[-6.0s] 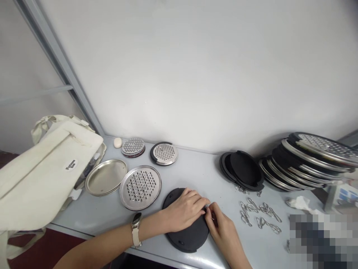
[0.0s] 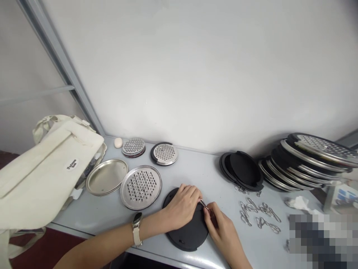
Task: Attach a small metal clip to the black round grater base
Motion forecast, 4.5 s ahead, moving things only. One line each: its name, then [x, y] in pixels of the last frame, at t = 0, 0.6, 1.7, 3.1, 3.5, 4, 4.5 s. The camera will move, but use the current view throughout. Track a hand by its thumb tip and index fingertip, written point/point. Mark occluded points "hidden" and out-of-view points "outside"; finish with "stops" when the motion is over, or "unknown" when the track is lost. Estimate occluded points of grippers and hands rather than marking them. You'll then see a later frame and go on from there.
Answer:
left hand: [197, 199]/[200, 204] [204, 209]/[207, 201] [203, 210]/[209, 205] stops

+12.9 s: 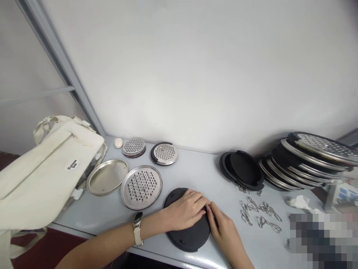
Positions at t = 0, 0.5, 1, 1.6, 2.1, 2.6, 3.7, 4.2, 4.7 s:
right hand: [209, 210]/[204, 210] [209, 210]/[204, 208] [210, 210]/[206, 213] [213, 209]/[214, 217] [208, 209]/[206, 214] [209, 210]/[207, 216] [209, 210]/[208, 217] stops

